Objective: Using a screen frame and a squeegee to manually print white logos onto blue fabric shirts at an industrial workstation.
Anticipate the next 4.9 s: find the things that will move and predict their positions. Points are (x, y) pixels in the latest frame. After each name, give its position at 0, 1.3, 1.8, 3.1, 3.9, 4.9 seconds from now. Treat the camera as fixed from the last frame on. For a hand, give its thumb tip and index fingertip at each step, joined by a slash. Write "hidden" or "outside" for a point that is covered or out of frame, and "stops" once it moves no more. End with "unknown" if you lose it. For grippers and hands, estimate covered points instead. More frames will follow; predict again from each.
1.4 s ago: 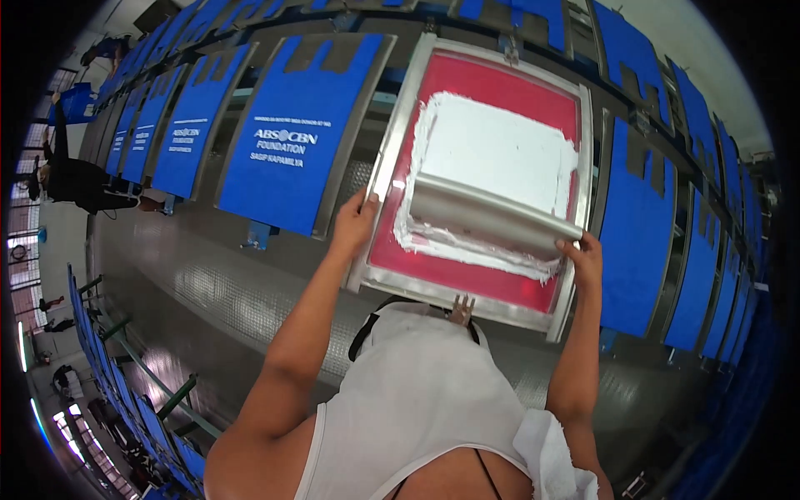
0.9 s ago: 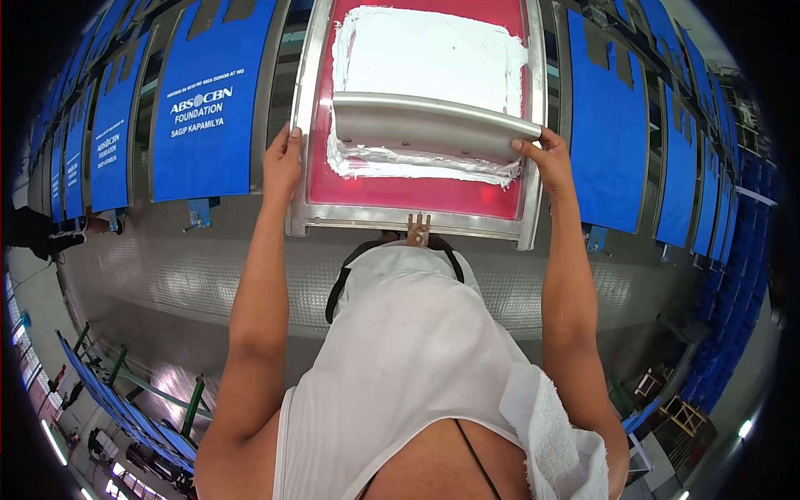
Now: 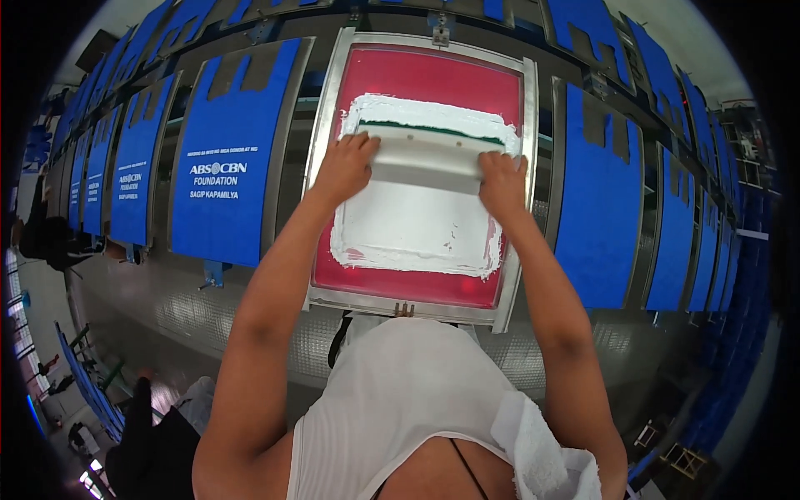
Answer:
aluminum screen frame with red mesh: (422, 175) (422, 175) (422, 175) (413, 180) (424, 179) (500, 192)
metal-handled squeegee: (428, 155) (419, 244) (433, 137) (413, 99) (413, 277) (497, 241)
left hand: (363, 169)/(372, 149) (349, 247)/(359, 225) (377, 142)/(375, 129) (402, 329)/(399, 336) (414, 319)/(407, 336) (352, 238)/(344, 224)
right hand: (490, 183)/(483, 167) (490, 266)/(480, 241) (497, 161)/(486, 145) (485, 113)/(471, 99) (454, 299)/(442, 278) (563, 263)/(563, 246)

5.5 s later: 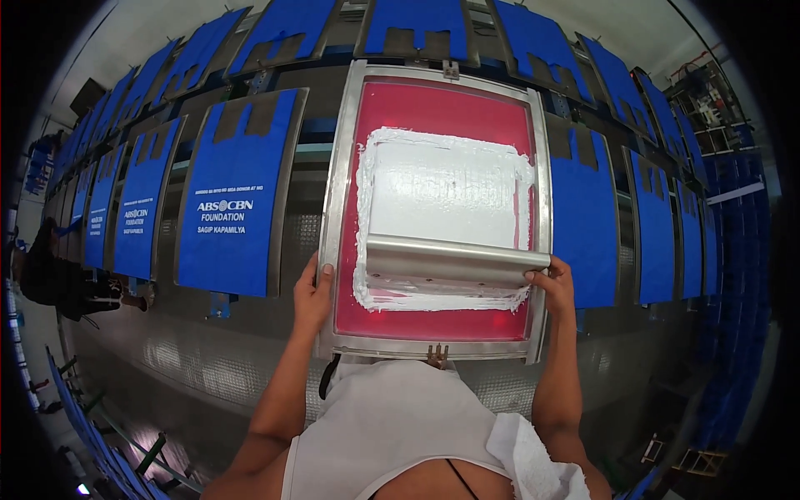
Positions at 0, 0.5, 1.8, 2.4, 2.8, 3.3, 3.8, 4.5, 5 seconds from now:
aluminum screen frame with red mesh: (441, 210) (435, 220) (389, 214) (385, 215) (386, 215) (386, 202) stops
metal-handled squeegee: (455, 262) (440, 263) (397, 252) (392, 235) (394, 239) (390, 259) (380, 250) (387, 210) (383, 295)
left hand: (328, 267)/(320, 253) (322, 271)/(316, 259) (290, 262)/(286, 250) (289, 240)/(284, 233) (292, 246)/(285, 237) (327, 252)/(333, 239) (324, 263)/(330, 241) (333, 221)/(338, 204) (324, 301)/(330, 283)
right hand: (528, 276)/(528, 261) (518, 275)/(519, 262) (469, 264)/(471, 251) (460, 245)/(463, 232) (460, 251)/(461, 237) (456, 271)/(447, 255) (448, 265)/(437, 248) (447, 227)/(438, 212) (448, 304)/(435, 284)

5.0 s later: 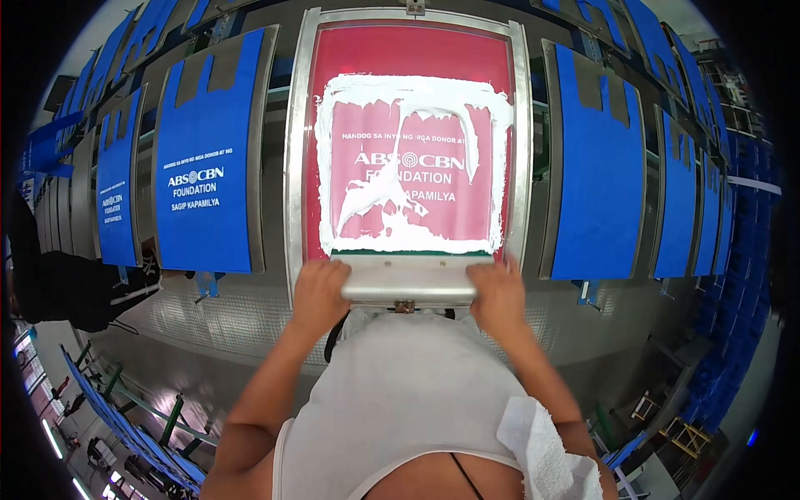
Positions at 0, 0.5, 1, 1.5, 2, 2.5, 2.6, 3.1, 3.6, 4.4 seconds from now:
aluminum screen frame with red mesh: (410, 156) (410, 156) (410, 156) (410, 156) (410, 157) (402, 164) (413, 161) (418, 163) (460, 171) (598, 201)
metal-handled squeegee: (410, 276) (410, 103) (409, 194) (404, 62) (399, 69) (398, 242) (411, 276) (410, 226) (461, 229) (604, 223)
left hand: (339, 284)/(345, 263) (350, 125)/(343, 108) (341, 210)/(347, 188) (336, 132)/(321, 115) (413, 321)/(412, 332) (416, 317)/(414, 334) (417, 312)/(412, 331) (367, 291)/(354, 296) (308, 233)/(296, 216) (523, 225)/(504, 210)
right hand: (485, 286)/(472, 263) (487, 130)/(476, 113) (488, 215)/(476, 196) (502, 82)/(483, 67) (455, 73)/(438, 56) (460, 249)/(440, 228) (455, 289)/(442, 274) (489, 241)/(493, 216) (543, 239)/(543, 223) (646, 240)/(645, 227)

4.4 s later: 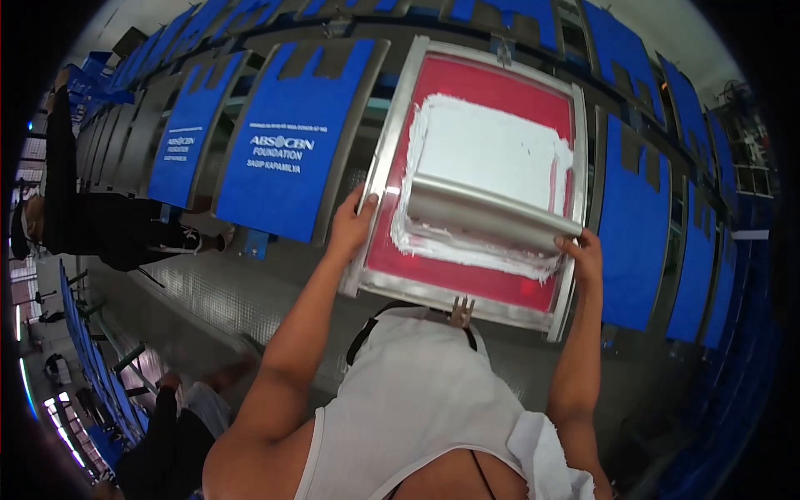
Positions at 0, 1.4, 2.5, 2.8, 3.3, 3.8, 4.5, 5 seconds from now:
metal-handled squeegee: (491, 215) (484, 163) (487, 147) (465, 280) (479, 185) (482, 153) (479, 107) (472, 182)
left hand: (368, 198)/(361, 188) (427, 167)/(435, 150) (433, 151)/(433, 135) (402, 279)/(414, 258) (421, 181)/(422, 163) (432, 150)/(435, 137) (451, 321)/(446, 332) (458, 320)/(449, 339)
right hand: (556, 240)/(559, 226) (539, 190)/(532, 177) (550, 182)/(539, 162) (525, 301)/(518, 279) (546, 217)/(535, 195) (541, 186)/(535, 172) (540, 124)/(525, 111) (526, 203)/(505, 179)

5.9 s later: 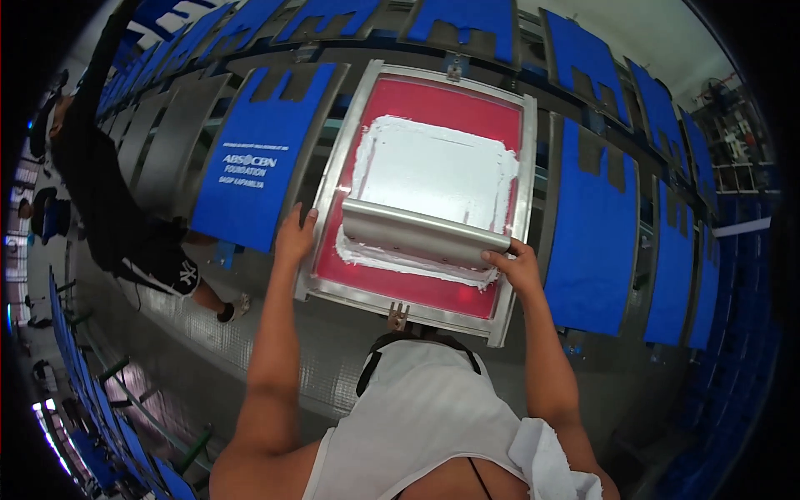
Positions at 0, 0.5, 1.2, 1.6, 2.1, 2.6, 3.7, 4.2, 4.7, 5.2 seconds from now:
aluminum screen frame with red mesh: (428, 197) (538, 223) (581, 253) (578, 255) (581, 240) stops
metal-handled squeegee: (424, 234) (537, 275) (582, 275) (580, 281) (586, 308) (584, 256) (597, 256) (586, 232) (573, 327) (598, 196)
left hand: (313, 214)/(305, 209) (431, 241)/(422, 227) (507, 255)/(491, 244) (501, 255)/(484, 242) (549, 300)/(554, 290) (543, 258)/(553, 245) (566, 251)/(562, 241) (550, 232)/(553, 218) (529, 326)/(542, 308) (573, 187)/(569, 168)
right hand: (484, 255)/(488, 244) (592, 299)/(594, 287) (625, 295)/(626, 283) (620, 302)/(621, 290) (617, 326)/(614, 309) (615, 277)/(612, 265) (632, 277)/(626, 264) (617, 258)/(614, 246) (607, 338)/(604, 322) (629, 216)/(621, 202)

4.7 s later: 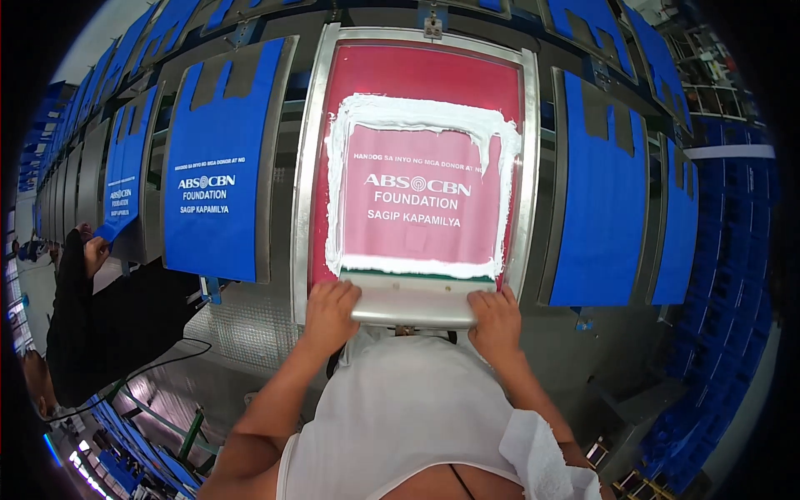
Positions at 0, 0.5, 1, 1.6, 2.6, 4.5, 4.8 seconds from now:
metal-handled squeegee: (414, 300) (425, 113) (415, 96) (402, 219) (430, 250) (446, 212) (424, 227)
left hand: (347, 302)/(355, 280) (365, 116)/(354, 93) (406, 339)/(404, 343) (412, 337)/(411, 353) (384, 291)/(379, 279) outside (244, 291)/(244, 280)
right hand: (484, 309)/(474, 289) (503, 128)/(487, 111) (483, 108)/(468, 93) (464, 239)/(442, 211) (501, 245)/(500, 233) (505, 242)/(507, 226) (498, 249)/(501, 231)

